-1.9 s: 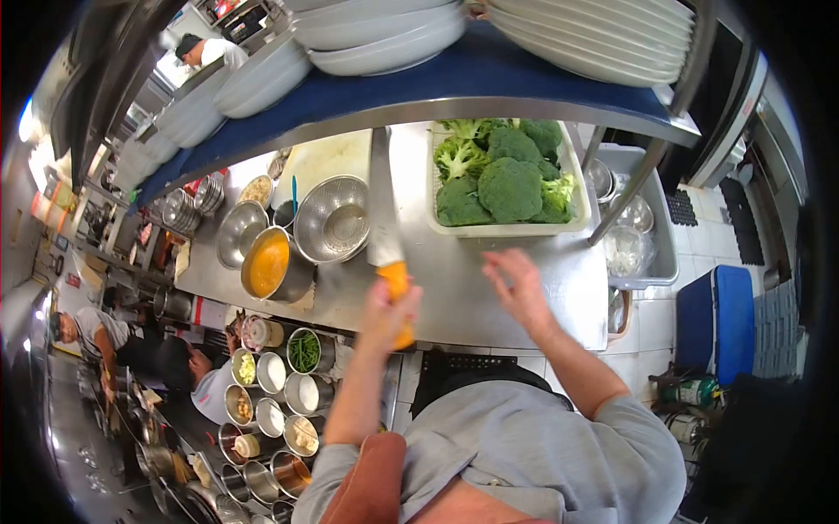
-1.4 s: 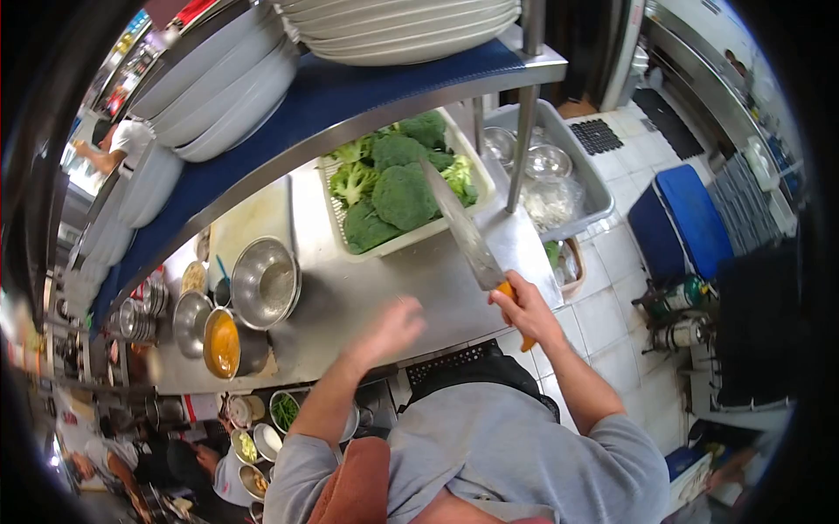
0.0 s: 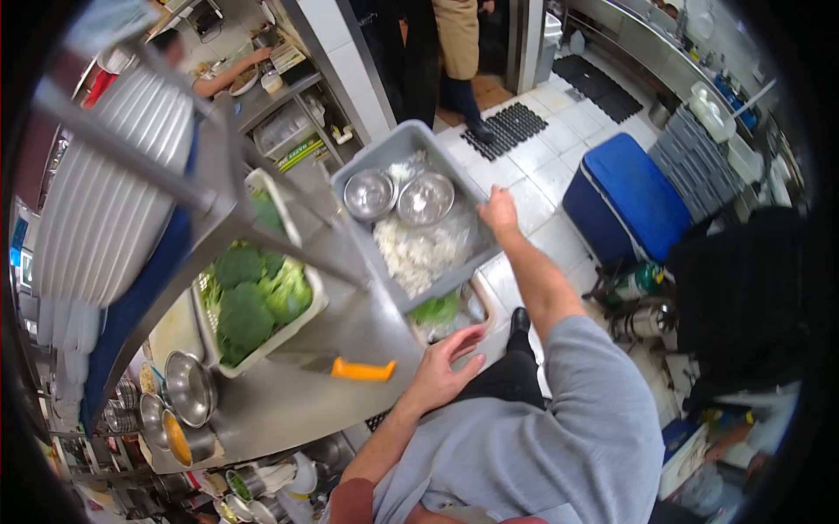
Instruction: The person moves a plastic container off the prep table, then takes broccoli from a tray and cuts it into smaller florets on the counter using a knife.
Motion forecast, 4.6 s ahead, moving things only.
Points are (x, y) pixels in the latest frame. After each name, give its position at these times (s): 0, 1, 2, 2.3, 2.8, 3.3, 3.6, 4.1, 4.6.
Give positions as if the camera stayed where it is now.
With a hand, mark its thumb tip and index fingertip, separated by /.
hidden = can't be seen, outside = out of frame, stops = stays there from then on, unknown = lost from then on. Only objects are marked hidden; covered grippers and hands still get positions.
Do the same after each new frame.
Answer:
large knife with orange handle: (328, 365) (328, 365) (328, 365) (322, 364) (330, 366) (353, 366) (305, 383) (246, 410) (241, 377)
gray plastic tub with metal bowls and white food: (417, 216) (613, 203) (648, 188) stops
head of broccoli: (233, 348) hidden hidden (235, 315) (206, 327) (292, 406) (283, 403) (271, 414) (270, 415)
left hand: (479, 356)/(478, 327) (572, 198)/(570, 192) (424, 302)/(412, 291) (257, 328)/(228, 295) (217, 345)/(177, 333) (269, 431)/(260, 417) (262, 422)/(258, 423) (276, 433)/(246, 429) (274, 436)/(247, 428)
right hand: (483, 205)/(491, 191) (648, 255)/(645, 247) (511, 245)/(503, 238) (374, 396)/(357, 372) (365, 382)/(350, 371) (383, 380)/(394, 375) (328, 402)/(336, 400) (269, 435)/(269, 430) (263, 406)/(267, 404)

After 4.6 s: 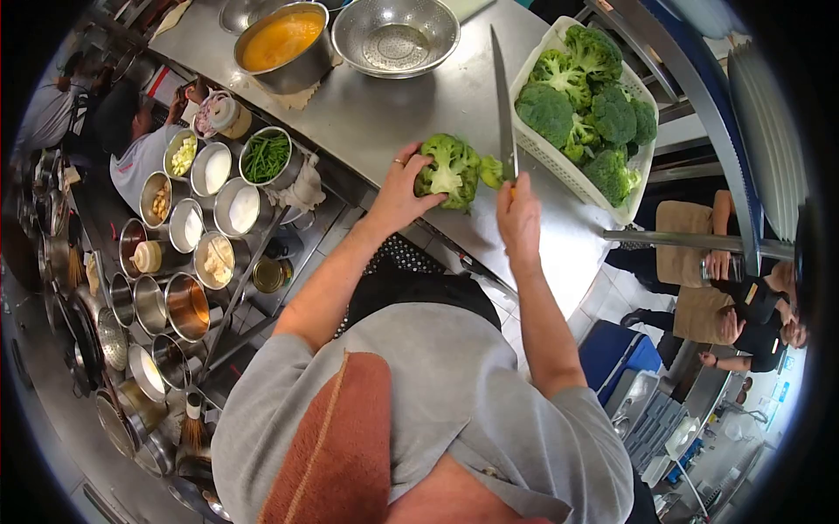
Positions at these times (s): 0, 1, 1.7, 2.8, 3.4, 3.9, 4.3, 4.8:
large knife with orange handle: (507, 131) (497, 128) (489, 129) (460, 113) (521, 132) (489, 113) (498, 111) (481, 108)
head of broccoli: (447, 172) (459, 160) (460, 153) (451, 154) (479, 134) (462, 162) (458, 164) (452, 151)
left hand: (439, 195)/(428, 152) (448, 186)/(437, 134) (453, 176)/(441, 117) (448, 179)/(439, 123) (484, 136)/(463, 115) (436, 173)/(440, 153) (433, 178)/(435, 161) (435, 176)/(424, 161)
right hand: (505, 183)/(512, 188) (501, 177)/(506, 180) (496, 183)/(504, 188) (479, 170)/(485, 172) (514, 175)/(520, 178) (495, 164)/(503, 164) (509, 164)/(514, 160) (491, 164)/(497, 164)

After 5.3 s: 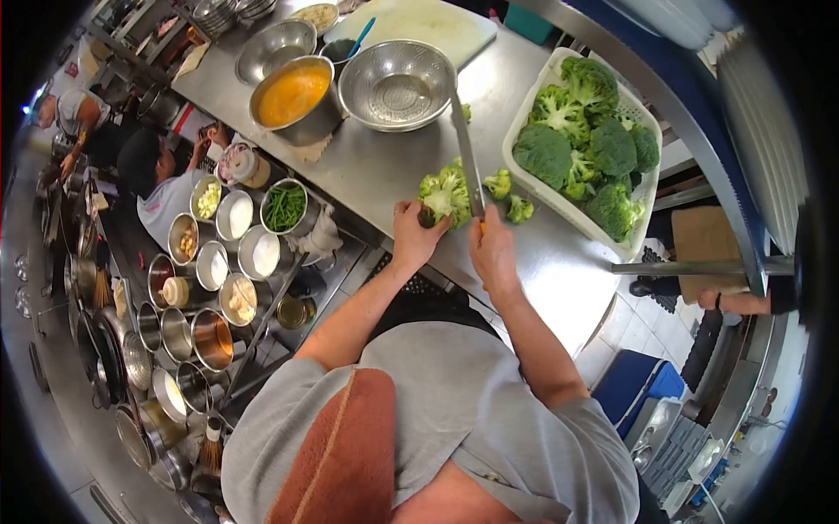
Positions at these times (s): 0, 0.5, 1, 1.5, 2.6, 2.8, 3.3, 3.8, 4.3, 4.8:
large knife with orange handle: (469, 168) (455, 166) (452, 163) (458, 166) (501, 154) (479, 182) (469, 169) (446, 163) (488, 160) (485, 176)
head of broccoli: (444, 195) (442, 195) (444, 192) (446, 192) (445, 190) (442, 187) (439, 183) stops
left hand: (449, 219)/(429, 210) (448, 219)/(432, 211) (451, 202)/(434, 196) (448, 215)/(435, 191) (440, 188)/(413, 184) (438, 182)/(425, 187) (435, 195)/(427, 181) (441, 195)/(429, 180) (422, 187)/(412, 181) (430, 207)/(417, 199)
right hand: (475, 220)/(482, 221) (463, 219)/(468, 218) (459, 218)/(464, 212) (476, 218)/(481, 214) (503, 197)/(510, 189) (482, 221)/(487, 216) (468, 217)/(474, 217) (452, 210)/(458, 207) (488, 205)/(494, 205) (482, 224)/(488, 223)

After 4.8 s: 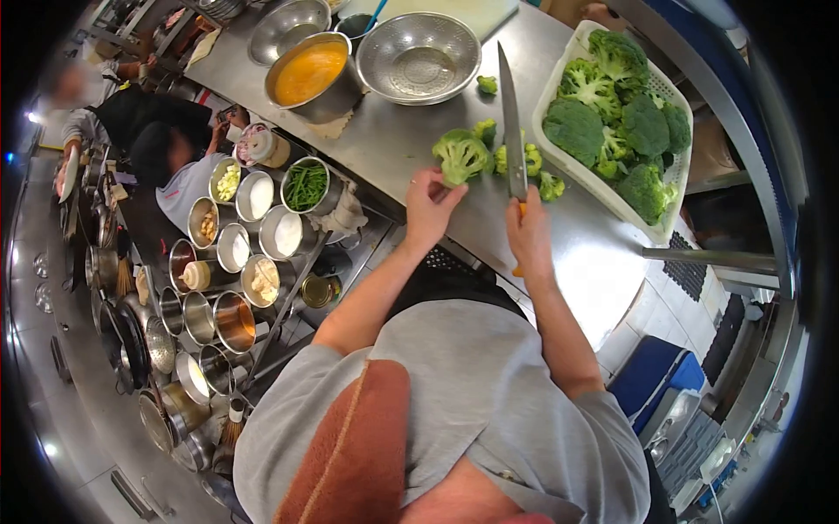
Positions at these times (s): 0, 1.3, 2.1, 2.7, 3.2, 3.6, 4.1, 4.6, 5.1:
large knife with orange handle: (514, 151) (540, 178) (555, 194) (579, 223) (562, 213) (518, 204) (483, 187) (481, 192) (500, 233)
head of broccoli: (460, 156) (461, 171) (461, 171) (461, 171) (461, 171) (458, 171) (438, 177) (460, 184) (464, 186)
small white dish with orange food: (68, 173) (105, 177) (321, 17) (523, 43) (521, 50) (525, 54) (525, 54) hidden hidden
left hand: (457, 183)/(443, 174) (113, 187)/(104, 179) (307, 54)/(313, 48) (517, 56)/(518, 53) (531, 63)/(527, 55) (465, 189)/(462, 152) (442, 176)/(431, 148) (476, 194)/(449, 160) (476, 191)/(450, 160)
right hand: (512, 201)/(518, 201) (544, 231)/(549, 223) (558, 242)/(563, 243) (571, 277)/(577, 279) (557, 271)/(565, 271) (523, 248)/(531, 237) (491, 231)/(497, 217) (501, 254)/(506, 238) (521, 296)/(524, 281)

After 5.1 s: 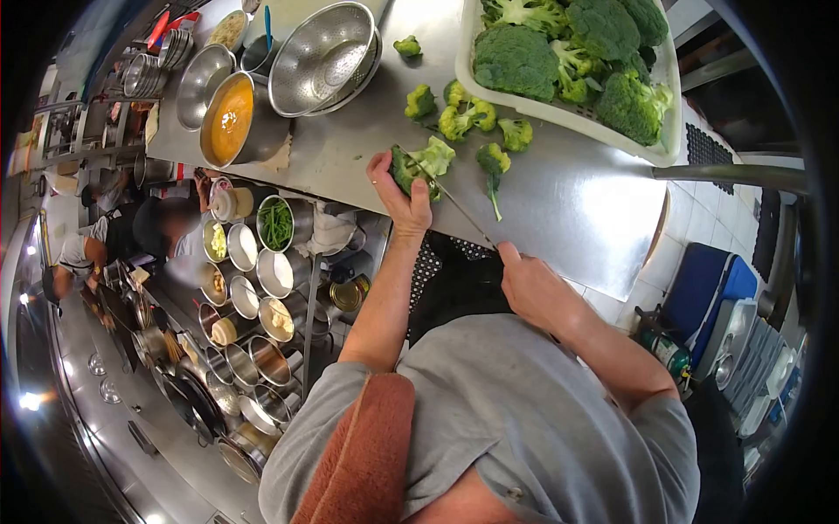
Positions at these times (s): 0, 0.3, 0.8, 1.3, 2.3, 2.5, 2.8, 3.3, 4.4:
large knife with orange handle: (465, 214) (443, 191) (438, 183) (457, 165) (488, 177) (486, 186) (483, 191) (439, 162) (423, 131)
head of broccoli: (417, 170) (419, 170) (419, 167) (388, 161) (402, 152) (402, 158) (400, 157) (395, 154) (382, 179)
left hand: (422, 178)/(387, 153) (423, 181)/(392, 155) (425, 178)/(395, 154) (363, 173)/(352, 151) (341, 141)/(350, 128) (405, 157)/(414, 125) (404, 163)/(393, 130) (402, 156)/(389, 150) (443, 163)/(454, 156)
right hand: (509, 277)/(509, 259) (471, 238)/(474, 223) (486, 236)/(484, 225) (512, 215)/(510, 201) (514, 243)/(521, 233) (502, 242)/(510, 234) (496, 245)/(505, 238) (468, 203)/(474, 190) (482, 201)/(484, 157)

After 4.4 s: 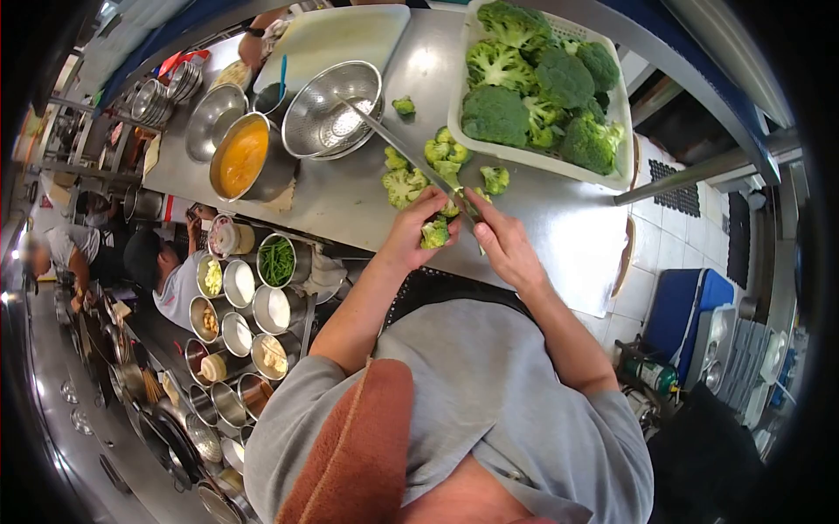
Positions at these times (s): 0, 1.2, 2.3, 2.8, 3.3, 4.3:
large knife with orange handle: (426, 170) (570, 171) (473, 152) (438, 176) (489, 144) (470, 129)
left hand: (440, 198)/(449, 193) (495, 81)/(495, 74) (404, 156)/(418, 154) (431, 186)/(448, 175) (436, 203)/(440, 178) (452, 235)/(453, 214)
right hand: (474, 225)/(474, 192) (562, 221)/(545, 210) (499, 210)/(491, 198) (475, 227)/(480, 186) (473, 209)/(481, 178) (479, 198)/(479, 165)

